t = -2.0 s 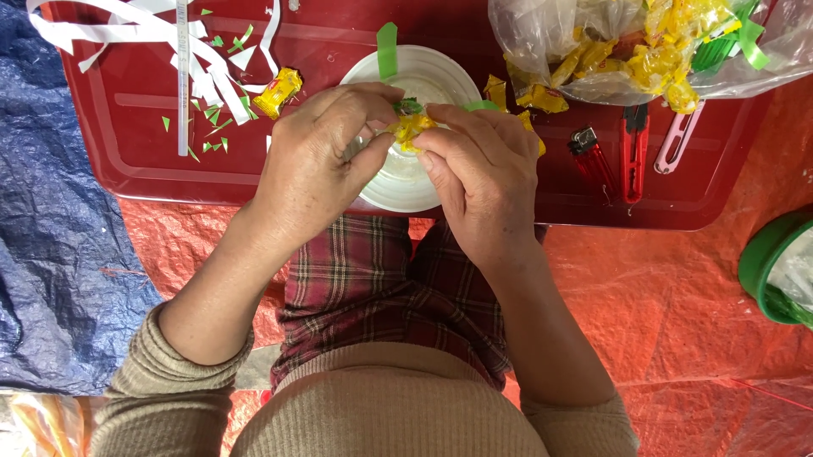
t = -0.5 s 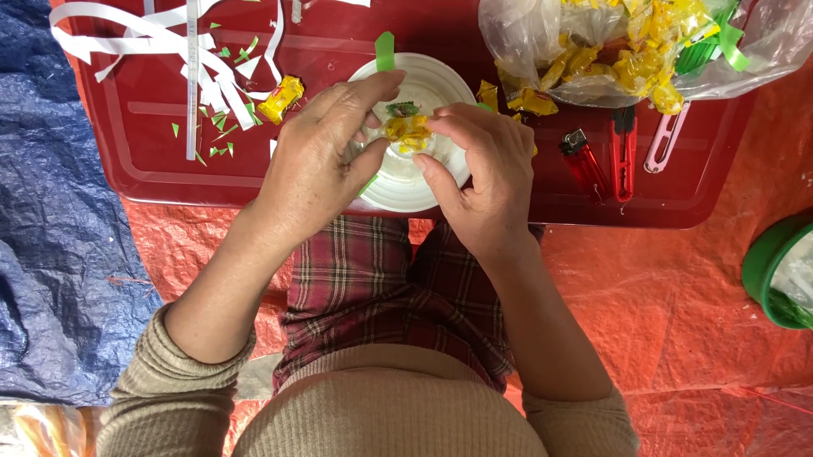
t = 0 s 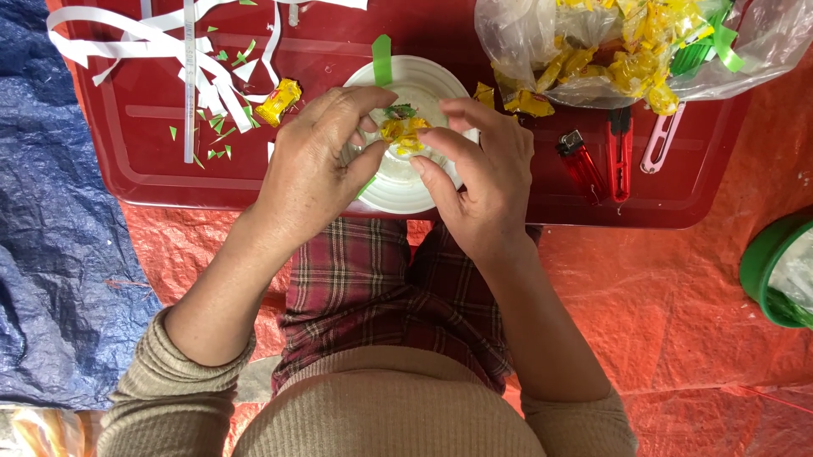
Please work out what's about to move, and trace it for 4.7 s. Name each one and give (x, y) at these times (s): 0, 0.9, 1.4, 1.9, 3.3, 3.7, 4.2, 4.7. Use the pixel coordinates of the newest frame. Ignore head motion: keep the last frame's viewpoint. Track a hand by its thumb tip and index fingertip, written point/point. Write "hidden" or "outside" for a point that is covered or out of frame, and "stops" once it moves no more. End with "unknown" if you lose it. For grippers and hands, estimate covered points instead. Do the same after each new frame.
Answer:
left hand: (376, 150)/(389, 97) (384, 152)/(386, 129) (390, 145)/(393, 130) (382, 147)/(382, 117) (391, 128)/(400, 136) (393, 125)/(403, 127) (385, 141)/(392, 107) (379, 145)/(401, 97)
right hand: (410, 157)/(423, 133) (416, 157)/(420, 147) (413, 155)/(417, 150) (410, 157)/(421, 136) (413, 151)/(430, 123) (415, 151)/(432, 118) (421, 160)/(440, 112) (424, 164)/(443, 115)

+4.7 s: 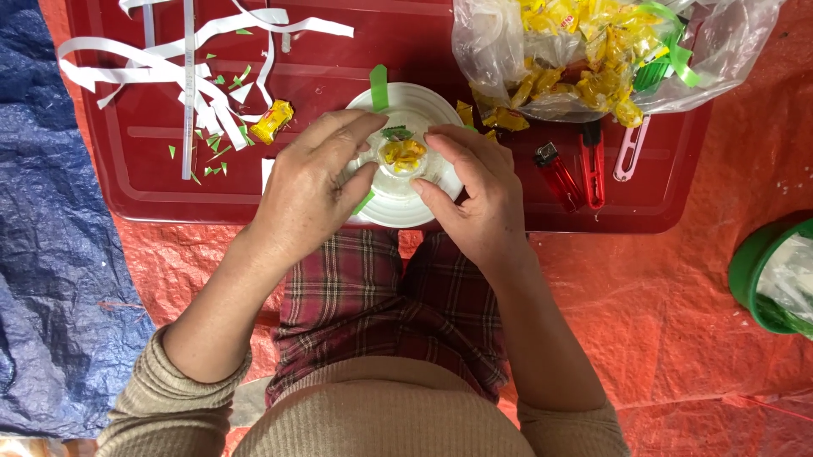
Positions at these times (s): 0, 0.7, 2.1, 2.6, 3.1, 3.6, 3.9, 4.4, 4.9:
left hand: (368, 162)/(386, 118) (377, 146)/(394, 118) (379, 146)/(396, 129) (373, 133)/(385, 124) (368, 128)/(376, 122) (372, 140)/(382, 129) (377, 143)/(386, 132) (380, 146)/(384, 139) (379, 145)/(387, 140)
right hand: (411, 180)/(427, 133) (415, 183)/(434, 129) (410, 183)/(428, 131) (408, 177)/(424, 129) (408, 178)/(421, 132) (407, 180)/(424, 131) (416, 155)/(418, 132) (404, 155)/(406, 136) (398, 154)/(409, 134)

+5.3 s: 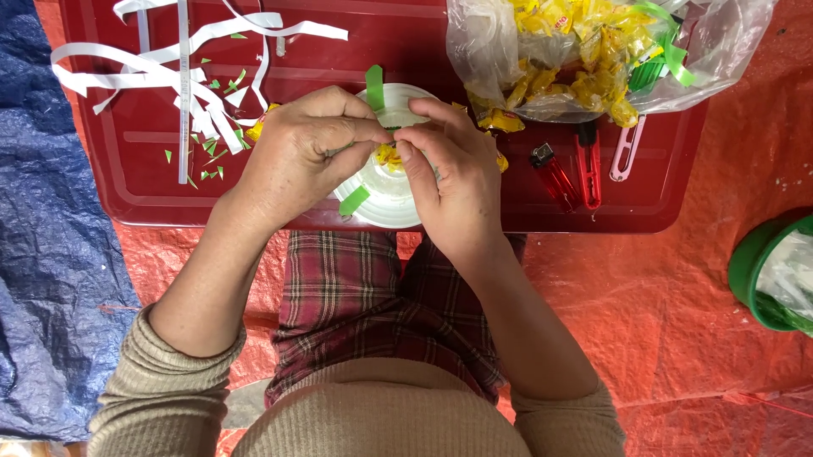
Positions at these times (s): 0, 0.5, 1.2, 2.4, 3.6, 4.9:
green wrapped candy: (391, 133) (393, 139) (392, 144) (393, 145) (402, 147) (393, 144)
right hand: (397, 149)/(400, 136) (409, 158)/(399, 141) (409, 153)/(399, 138) (406, 148)/(414, 106) (422, 136)/(426, 81) (403, 154)/(413, 91)

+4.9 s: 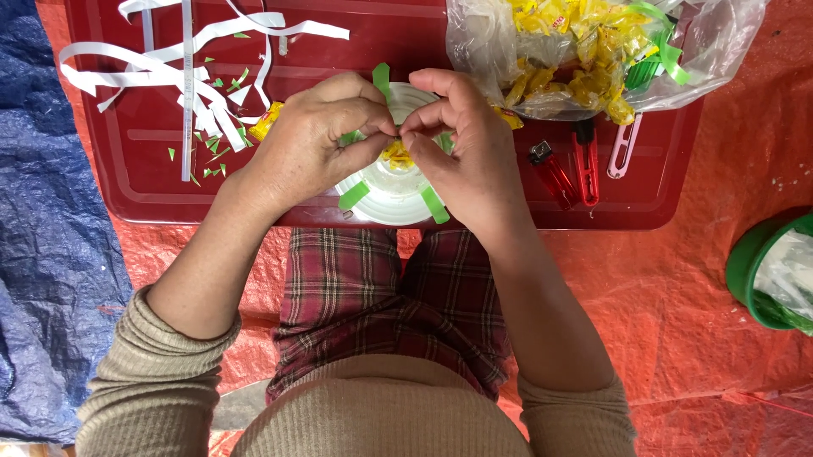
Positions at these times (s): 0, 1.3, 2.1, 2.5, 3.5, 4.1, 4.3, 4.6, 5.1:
green wrapped candy: (396, 133) (398, 132) (380, 140) stops
green wrapped candy: hidden hidden hidden hidden outside outside outside outside (341, 230)
left hand: (380, 144)/(385, 132) (372, 140)/(379, 125) (359, 134)/(376, 127) (366, 117)/(383, 106) (312, 244)/(296, 213) (303, 230)/(285, 206) (296, 231)/(280, 209) (292, 239)/(274, 215) (331, 266)/(322, 223)
right hand: (407, 143)/(416, 80) (415, 130)/(420, 80) (416, 135)/(414, 83) (443, 133)/(452, 92) outside outside outside outside (367, 249)/(364, 213)

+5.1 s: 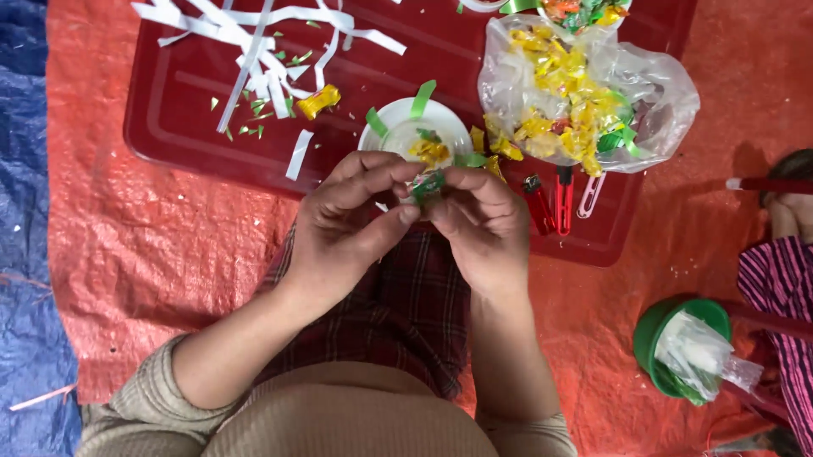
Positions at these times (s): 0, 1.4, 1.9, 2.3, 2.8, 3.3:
green wrapped candy: (426, 187) (420, 281) (420, 291) (418, 289) (428, 293) (427, 287)
left hand: (409, 216)/(420, 173) (409, 295)/(408, 273) (411, 282)/(418, 272) (416, 281)/(415, 268) (418, 290)/(423, 277) (423, 289)/(424, 262)
right hand: (436, 212)/(445, 178) (433, 273)/(424, 266) (431, 282)/(433, 278) (428, 284)/(431, 281) (440, 283)/(436, 276) (439, 284)/(443, 280)

